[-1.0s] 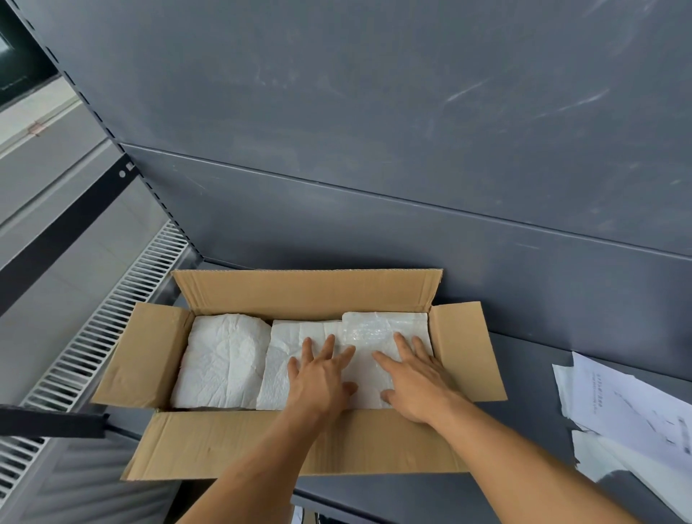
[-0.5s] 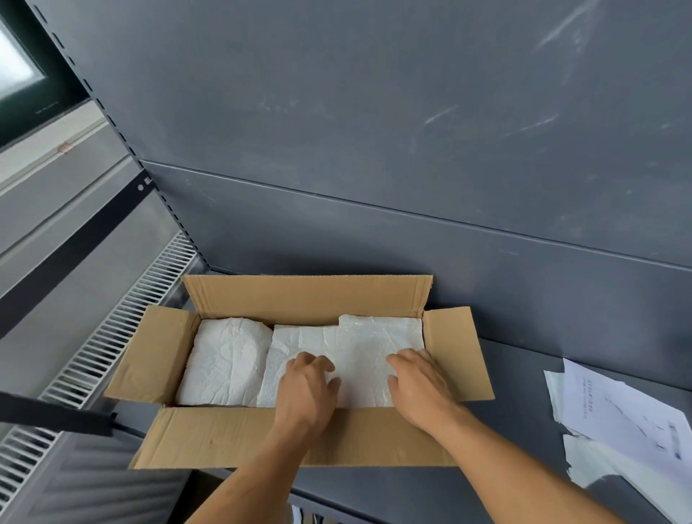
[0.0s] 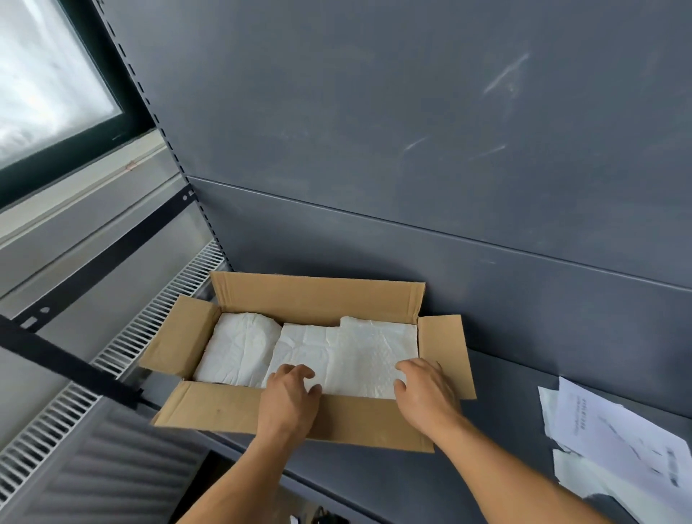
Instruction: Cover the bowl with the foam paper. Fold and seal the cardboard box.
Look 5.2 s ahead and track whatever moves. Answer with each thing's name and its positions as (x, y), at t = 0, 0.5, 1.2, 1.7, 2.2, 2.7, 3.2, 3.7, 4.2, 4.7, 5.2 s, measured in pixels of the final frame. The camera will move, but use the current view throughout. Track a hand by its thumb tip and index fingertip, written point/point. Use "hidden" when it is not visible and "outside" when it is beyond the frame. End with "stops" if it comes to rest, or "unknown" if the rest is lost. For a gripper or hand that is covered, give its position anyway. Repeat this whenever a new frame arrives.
left hand: (317, 378)/(312, 366) (255, 372)/(243, 358) (217, 391)/(186, 381) (193, 383)/(154, 372) (251, 418)/(220, 364) (243, 431)/(227, 377) (253, 380)/(220, 389) (265, 355)/(239, 338) (287, 362)/(257, 357) (292, 363)/(260, 352) (291, 365)/(261, 365)
right hand: (398, 373)/(396, 354) (404, 365)/(415, 347) (415, 383)/(438, 360) (419, 369)/(429, 364) (341, 398)/(380, 359) (357, 446)/(373, 377) (343, 391)/(377, 369) (351, 361)/(377, 342) (353, 358)/(374, 344) (331, 318)/(355, 266) (334, 357)/(349, 317)

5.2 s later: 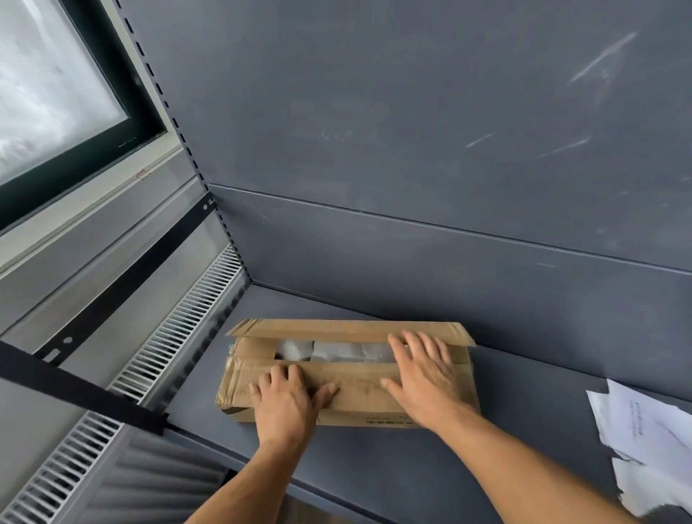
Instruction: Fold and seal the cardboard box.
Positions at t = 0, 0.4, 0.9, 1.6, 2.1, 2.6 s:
brown cardboard box: (349, 372) (351, 370) (351, 369) (348, 371) (347, 374) (343, 386)
left hand: (335, 382)/(299, 382) (333, 379)/(301, 344) (327, 379)/(303, 348) (295, 376)/(275, 345) (286, 380)/(263, 347) (287, 406)/(272, 364)
right hand: (380, 372)/(391, 328) (387, 385)/(393, 345) (387, 381)/(394, 344) (413, 381)/(431, 345) (423, 390)/(444, 354) (419, 407)/(433, 377)

